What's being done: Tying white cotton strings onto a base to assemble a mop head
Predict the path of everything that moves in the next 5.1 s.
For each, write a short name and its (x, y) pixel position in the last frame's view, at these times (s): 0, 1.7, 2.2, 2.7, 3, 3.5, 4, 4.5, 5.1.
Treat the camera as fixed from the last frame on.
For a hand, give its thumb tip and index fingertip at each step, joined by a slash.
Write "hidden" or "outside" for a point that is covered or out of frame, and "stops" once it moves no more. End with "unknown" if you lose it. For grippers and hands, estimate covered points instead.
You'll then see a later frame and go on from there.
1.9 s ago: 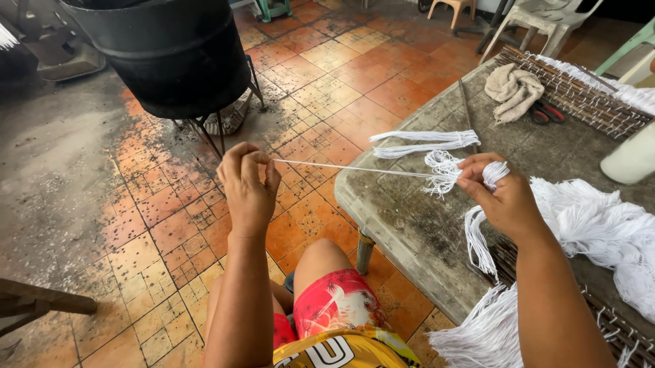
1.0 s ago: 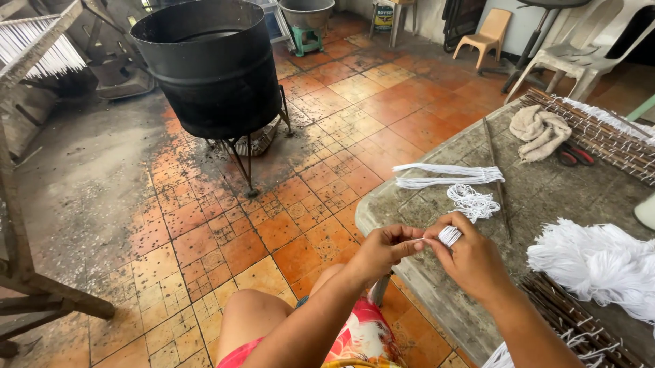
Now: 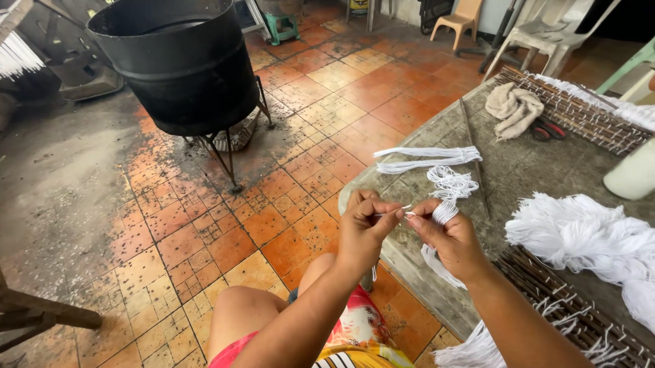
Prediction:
looped bundle of white cotton strings: (443, 217) outside (598, 215) (468, 219) (481, 229) (452, 225) (463, 229) stops
single white cotton string: hidden hidden hidden (375, 164) (244, 208) (405, 236) (412, 209) (444, 188) (421, 186)
left hand: (401, 212)/(397, 203) (417, 203)/(417, 203) (473, 191)/(468, 191) (296, 149)/(292, 145) (196, 157)/(200, 162) (427, 180)/(428, 180) (390, 201)/(388, 194) (420, 199)/(418, 207) (373, 185)/(372, 183)
right hand: (414, 221)/(412, 218) outside (612, 178)/(650, 150) (453, 208)/(453, 207) (461, 194)/(472, 164) (436, 208)/(436, 208) (455, 189)/(447, 195) (486, 179)/(479, 181) (504, 188)/(498, 187)

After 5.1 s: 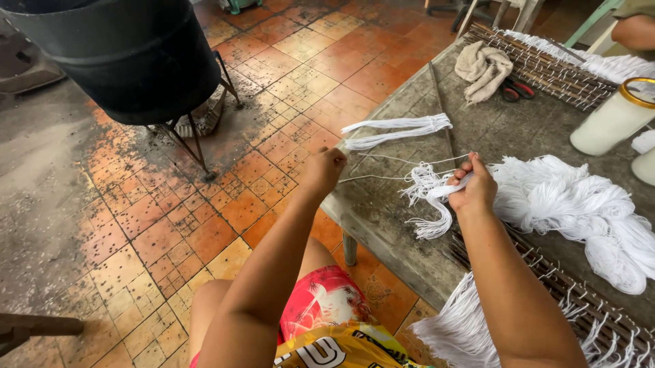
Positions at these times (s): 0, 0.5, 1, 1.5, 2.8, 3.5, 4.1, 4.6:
looped bundle of white cotton strings: (440, 194) (440, 194) (438, 197) (447, 193) (454, 189) (405, 199) (424, 187) (418, 191)
single white cotton string: (394, 159) (408, 155) (393, 177) (364, 177) (383, 155) (367, 209) (382, 191) (380, 188)
left hand: (345, 162)/(344, 160) (351, 158)/(348, 155) (346, 180)/(340, 177) (284, 189)/(284, 193) (314, 173)/(308, 174) (351, 188)/(366, 183) (382, 195)/(379, 190) (374, 190)/(370, 181)
right hand: (476, 154)/(470, 154) (475, 153)/(469, 152) (463, 152)/(457, 154) (449, 148)/(450, 153) (469, 140)/(460, 141) (379, 203)/(379, 198) (392, 186)/(385, 185) (388, 197)/(385, 195)

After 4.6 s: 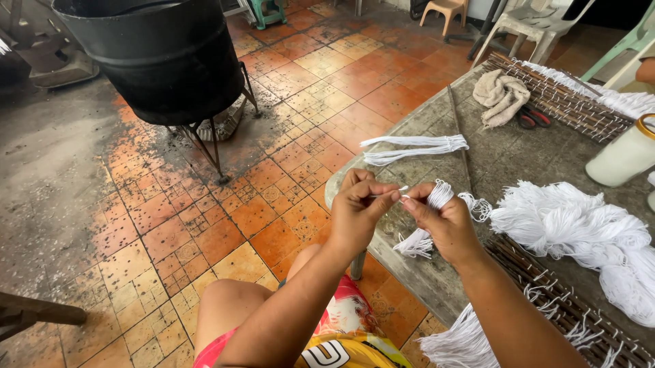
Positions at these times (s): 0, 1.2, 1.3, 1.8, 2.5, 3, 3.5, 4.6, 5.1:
looped bundle of white cotton strings: (438, 198) (418, 225) (420, 223) outside (453, 198) (433, 201) (459, 213) (460, 219) (461, 213)
single white cotton string: (402, 193) (399, 200) (412, 208) hidden hidden hidden hidden hidden hidden
single white cotton string: hidden hidden hidden hidden (301, 146) (328, 218) (400, 222) (393, 203) (399, 203)
left hand: (398, 194)/(394, 185) (407, 199)/(406, 193) (418, 205)/(417, 199) (416, 198)/(420, 201) (259, 146)/(259, 145) (413, 201)/(415, 200) (342, 188)/(341, 186) (358, 192)/(359, 181) (371, 182)/(367, 181)
right hand: (409, 202)/(406, 200) (404, 247)/(400, 242) (398, 255)/(392, 231) outside (432, 205)/(434, 193) (409, 214)/(410, 198) (463, 167)/(456, 169) (472, 165)/(465, 166) (486, 167)/(479, 175)

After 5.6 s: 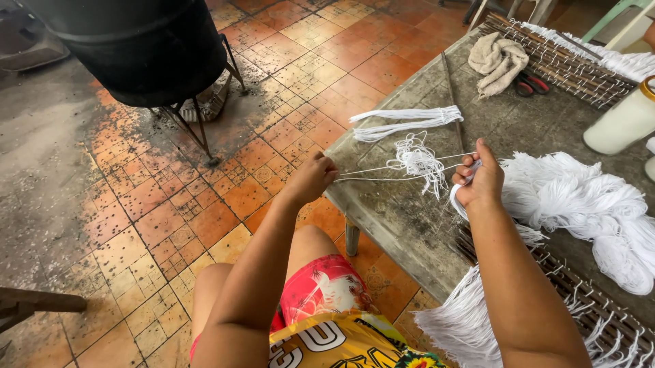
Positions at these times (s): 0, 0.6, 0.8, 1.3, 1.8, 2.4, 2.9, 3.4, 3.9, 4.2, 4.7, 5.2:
looped bundle of white cotton strings: (455, 191) (452, 193) (460, 191) (522, 137) (448, 179) (415, 219) (447, 179) (454, 187) (437, 200) (498, 186) (538, 140) (440, 167)
single white cotton string: (384, 178) (385, 177) (390, 170) (401, 157) (419, 180) (422, 200) (410, 176) (412, 178) (405, 178) (481, 158) hidden hidden
left hand: (338, 172)/(334, 172) (338, 182)/(330, 173) (339, 183)/(323, 159) (333, 178)/(320, 164) (423, 175)/(428, 172) (422, 200)/(423, 189) (403, 176)/(403, 167) (408, 183)/(406, 176) (409, 177)/(409, 170) (404, 173)/(404, 174) (401, 148)/(398, 149) (336, 114)/(342, 112)
right hand: (481, 138)/(476, 155) (472, 135)/(469, 154) (483, 128)/(477, 147) (482, 130)/(489, 130) (414, 176)/(413, 172) (410, 184)/(400, 191) (418, 178)/(415, 177) (419, 181)/(420, 178) (437, 197)/(429, 203) (558, 137)/(564, 94) (506, 131)/(524, 98) (426, 173)/(422, 159)

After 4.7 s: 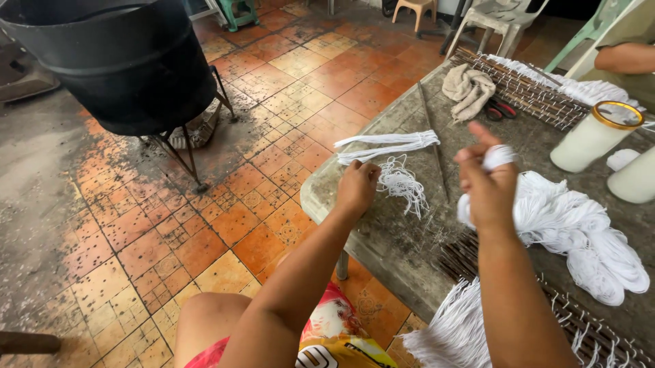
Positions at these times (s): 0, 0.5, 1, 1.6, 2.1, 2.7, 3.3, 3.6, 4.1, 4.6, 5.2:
looped bundle of white cotton strings: (493, 162) (416, 188) (435, 178) (419, 212) (425, 216) (435, 200) (433, 204) (427, 218) (431, 206) stops
single white cotton string: hidden (363, 168) (191, 176) (387, 192) (356, 188) (368, 208) (379, 233) (385, 228) (390, 225) (396, 216) (384, 199)
left hand: (379, 171)/(377, 172) (314, 142)/(319, 140) (267, 157)/(273, 161) (366, 167)/(367, 170) (323, 194)/(318, 197) (313, 199)/(309, 199) (330, 194)/(328, 192) (336, 185)/(334, 185) (362, 253)/(363, 246) (359, 239)/(353, 234) (350, 189)/(341, 183)
right hand: (465, 154)/(479, 126) (404, 194)/(399, 181) (413, 176)/(416, 162) (405, 181)/(401, 184) (432, 172)/(427, 178) (432, 218)/(434, 222) (431, 222)/(435, 224) (439, 167)/(432, 175) (458, 166)/(451, 168) (456, 163)/(449, 164) (447, 161)/(443, 163)

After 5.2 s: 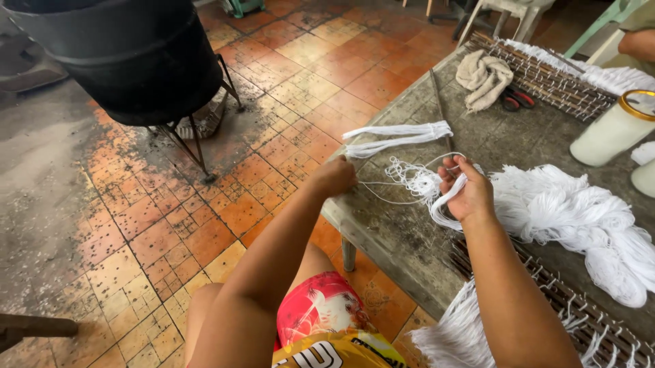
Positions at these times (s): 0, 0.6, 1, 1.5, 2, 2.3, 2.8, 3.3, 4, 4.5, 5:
looped bundle of white cotton strings: (444, 198) (470, 181) (403, 201) (436, 201) (410, 200) (412, 197) (413, 189) (418, 190) (430, 196) (396, 218) (568, 209)
single white cotton string: (394, 194) (383, 168) (382, 193) (343, 188) (390, 198) (363, 204) (383, 186) (387, 180) (390, 190) (378, 192) hidden
left hand: (358, 184)/(350, 177) (302, 189)/(300, 192) (371, 197)/(384, 185) (283, 203)/(283, 203) (391, 201)/(399, 187) (376, 200)/(374, 198) (382, 192)/(381, 186) (384, 184)/(382, 180) (387, 195)/(384, 192) (385, 187)/(385, 182) (375, 183)/(373, 185)
right hand: (461, 156)/(456, 158) (461, 150)/(465, 145) (378, 205)/(382, 202) (416, 173)/(417, 173) (385, 202)/(388, 201) (383, 201)/(382, 199) (390, 188)/(386, 191) (394, 191)/(394, 186) (394, 195)/(395, 190) (383, 241)/(367, 197) outside

